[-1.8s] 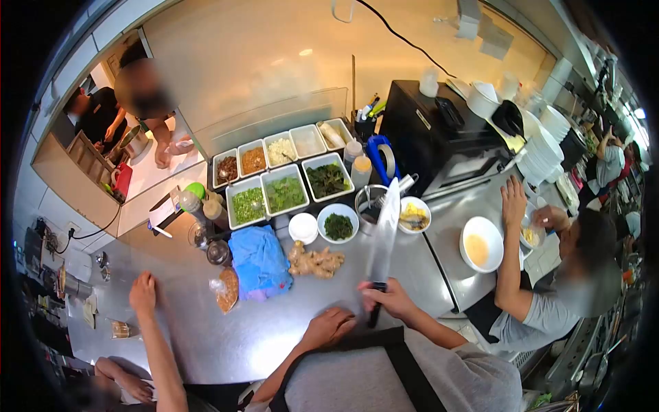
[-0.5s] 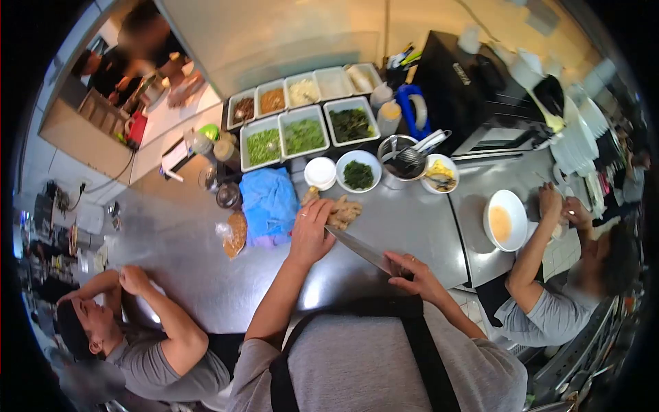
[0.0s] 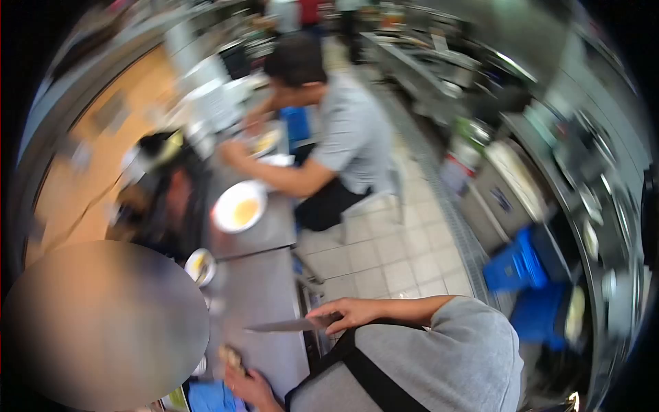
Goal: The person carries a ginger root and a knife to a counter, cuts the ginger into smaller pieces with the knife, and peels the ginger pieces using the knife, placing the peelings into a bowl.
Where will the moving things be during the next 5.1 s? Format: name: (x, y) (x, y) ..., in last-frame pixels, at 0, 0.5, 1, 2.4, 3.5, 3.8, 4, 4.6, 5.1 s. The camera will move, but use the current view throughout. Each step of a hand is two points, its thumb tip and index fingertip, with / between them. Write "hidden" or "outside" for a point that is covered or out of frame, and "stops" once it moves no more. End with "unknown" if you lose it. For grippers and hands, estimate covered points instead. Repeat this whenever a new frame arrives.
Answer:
chef's knife with black handle: (291, 325) (443, 285) (555, 264) (557, 188) (530, 168) (539, 164) (545, 170) (544, 199) (529, 159)
ginger root (main piece): (231, 358) (367, 312) (479, 265) (522, 128) (528, 128) stops
left hand: (248, 372)/(225, 365) (368, 327)/(366, 311) (480, 263)/(481, 263) (521, 124)/(521, 127) stops
right hand: (328, 333)/(307, 316) (458, 320)/(451, 295) (551, 281)/(539, 274) (551, 190)/(549, 191) (526, 171)/(524, 172) (530, 163)/(529, 166) (534, 168)/(533, 170) (530, 198)/(528, 201) (524, 161)/(522, 162)

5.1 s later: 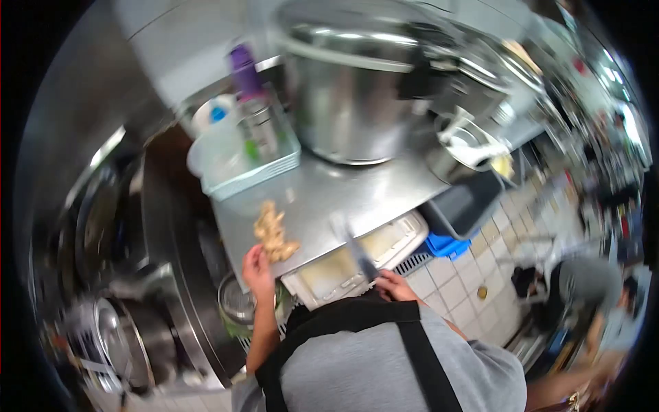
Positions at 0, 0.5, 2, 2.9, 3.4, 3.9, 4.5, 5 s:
chef's knife with black handle: (358, 253) (437, 223) (509, 253) (493, 217) (415, 219) (319, 240) (306, 237) (286, 228)
yellow bowl: (510, 167) (510, 167) (504, 161) (457, 224) (306, 188) stops
left hand: (262, 252)/(260, 245) (261, 252)/(259, 245) (501, 164)/(497, 161) (425, 234)/(429, 208) (289, 245)/(273, 232) (283, 245)/(262, 244) stops
right hand: (376, 278)/(380, 285) (445, 259)/(446, 242) (508, 271)/(508, 269) (487, 242)/(487, 244) (420, 246)/(420, 246) (371, 243)/(339, 233) (361, 239)/(325, 229) (320, 218)/(296, 216)

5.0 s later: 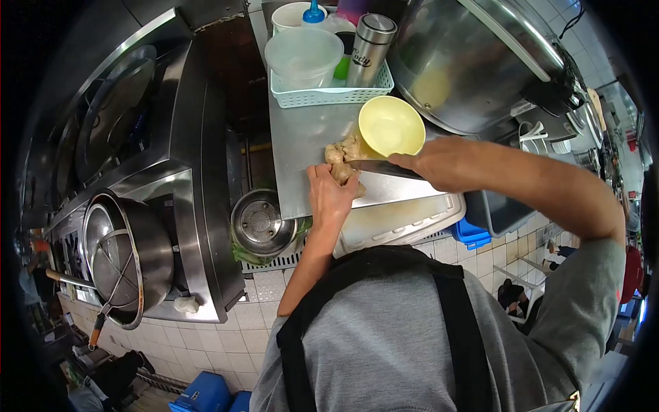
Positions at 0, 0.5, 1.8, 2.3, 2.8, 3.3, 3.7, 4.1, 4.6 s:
chef's knife with black handle: (383, 168) (389, 167) (369, 177) (382, 201) (378, 190) (390, 176) (379, 204) (376, 211) (366, 204)
ginger root (main piece): (343, 165) (333, 176) (327, 181) (338, 187) (337, 183) (326, 183) (334, 188) stops
left hand: (354, 177)/(330, 170) (335, 182)/(320, 163) (320, 177)/(304, 165) (337, 195)/(322, 181) (341, 192)/(326, 180) (332, 191)/(325, 174) (337, 198)/(318, 177) (344, 201)/(326, 177) (343, 200)/(326, 177)
right hand: (431, 172)/(398, 159) (445, 183)/(412, 160) (416, 200)/(390, 174) (429, 235)/(406, 200) (435, 212)/(400, 184) (432, 182)/(404, 165) (419, 243)/(403, 205) (405, 247)/(395, 212) (400, 246)/(386, 210)

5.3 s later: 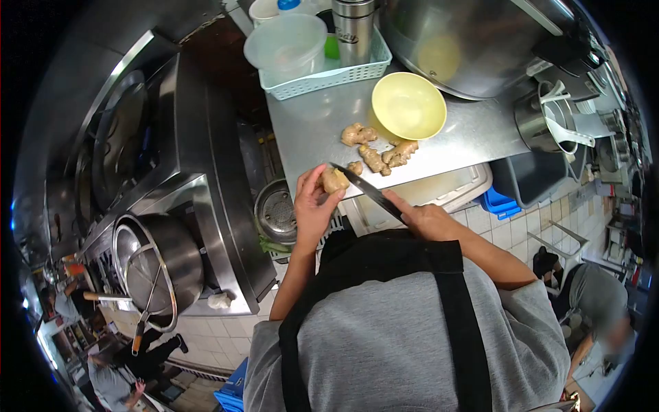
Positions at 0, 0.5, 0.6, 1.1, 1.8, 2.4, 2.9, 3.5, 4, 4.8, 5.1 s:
chef's knife with black handle: (371, 192) (447, 144) (466, 148) (482, 180) (499, 140) (495, 144) (488, 142) (465, 139) (416, 151) (408, 150) (404, 133)
ginger root (main piece): (334, 180) (330, 171) (324, 154) (331, 129) (331, 129) (331, 129) (331, 129) (369, 128) (428, 145) stops
yellow bowl: (409, 106) (409, 106) (409, 106) (409, 106) (418, 117) (415, 133) stops
small ginger nub: (355, 167) (355, 167) (355, 167) (355, 167) (355, 167) (346, 151) stops
left hand: (342, 192)/(324, 167) (335, 175)/(328, 149) (328, 158)/(316, 131) (386, 166)/(382, 134) (430, 159)/(441, 148) (342, 158)/(334, 145) (334, 143)/(324, 136) (359, 133)/(357, 119) (416, 158)/(404, 133) (410, 149)/(405, 130) (416, 155)/(414, 135)
right hand: (410, 224)/(391, 188) (451, 185)/(442, 167) (469, 186)/(461, 162) (471, 212)/(477, 186) (501, 173)/(490, 153) (498, 179)/(488, 156) (489, 179)/(480, 155) (468, 170)/(468, 137) (436, 185)/(440, 142) (430, 182)/(435, 133) (427, 164)/(436, 138)

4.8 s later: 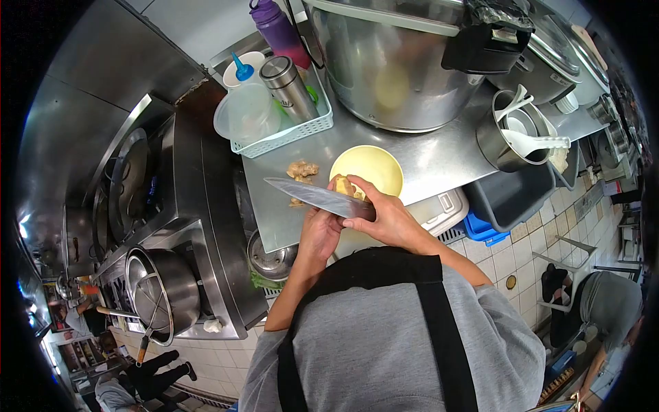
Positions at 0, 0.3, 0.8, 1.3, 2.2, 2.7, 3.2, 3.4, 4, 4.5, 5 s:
chef's knife with black handle: (324, 199) (323, 184) (320, 198) (336, 164) (341, 162) (316, 202) (320, 185) (339, 169) (314, 198) (319, 178) (326, 171)
ginger root (main piece): (343, 186) (345, 187) (337, 183) (354, 207) (346, 200) (340, 188) (345, 190) (346, 197) (337, 185) (341, 192) (344, 201)
left hand: (334, 196)/(336, 178) (339, 201)/(342, 182) (327, 195)/(332, 179) (342, 206)/(347, 187) (334, 204)/(340, 184) (331, 199)/(334, 181) (335, 205)/(340, 186) (336, 202)/(339, 182) (332, 197)/(330, 176) (335, 199)/(334, 177) (339, 200)/(334, 179)
right hand: (348, 224)/(352, 179) (345, 208)/(357, 182) (348, 223)/(350, 177) (351, 193)/(363, 173) (353, 192)/(361, 177) (346, 226)/(353, 181) (346, 213)/(356, 185) (354, 192)/(358, 186) (344, 222)/(353, 174) (345, 208)/(352, 173) (349, 197)/(354, 184)

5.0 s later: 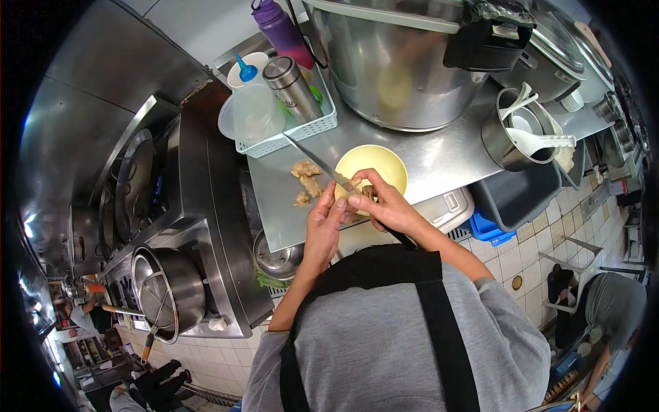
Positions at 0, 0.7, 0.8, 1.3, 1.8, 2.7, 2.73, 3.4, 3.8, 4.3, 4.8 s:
chef's knife with black handle: (329, 171) (324, 189) (323, 189) (324, 189) (328, 178) (319, 200) (319, 199) (316, 183) (328, 180) (317, 184) (341, 156)
ginger root (main piece): (347, 201) (341, 182) (341, 182) (345, 186) (342, 201) (342, 184) (342, 184) (342, 185) (340, 197) (348, 184) (345, 192)
left hand: (342, 200)/(338, 179) (330, 192)/(336, 177) (331, 194)/(336, 177) (336, 200)/(338, 185) (331, 198)/(339, 186) (329, 194)/(336, 180) (329, 195)/(337, 180) (335, 201)/(343, 187) (328, 195)/(339, 180) (338, 202)/(346, 191) (331, 194)/(342, 178)
right hand: (352, 197)/(357, 183) (352, 215)/(354, 178) (352, 215)/(354, 181) (352, 214)/(355, 177) (354, 206)/(355, 179) (348, 224)/(354, 174) (348, 224)/(354, 174) (344, 209)/(356, 178) (350, 206)/(358, 171) (345, 212)/(354, 174) (356, 187)/(365, 174)

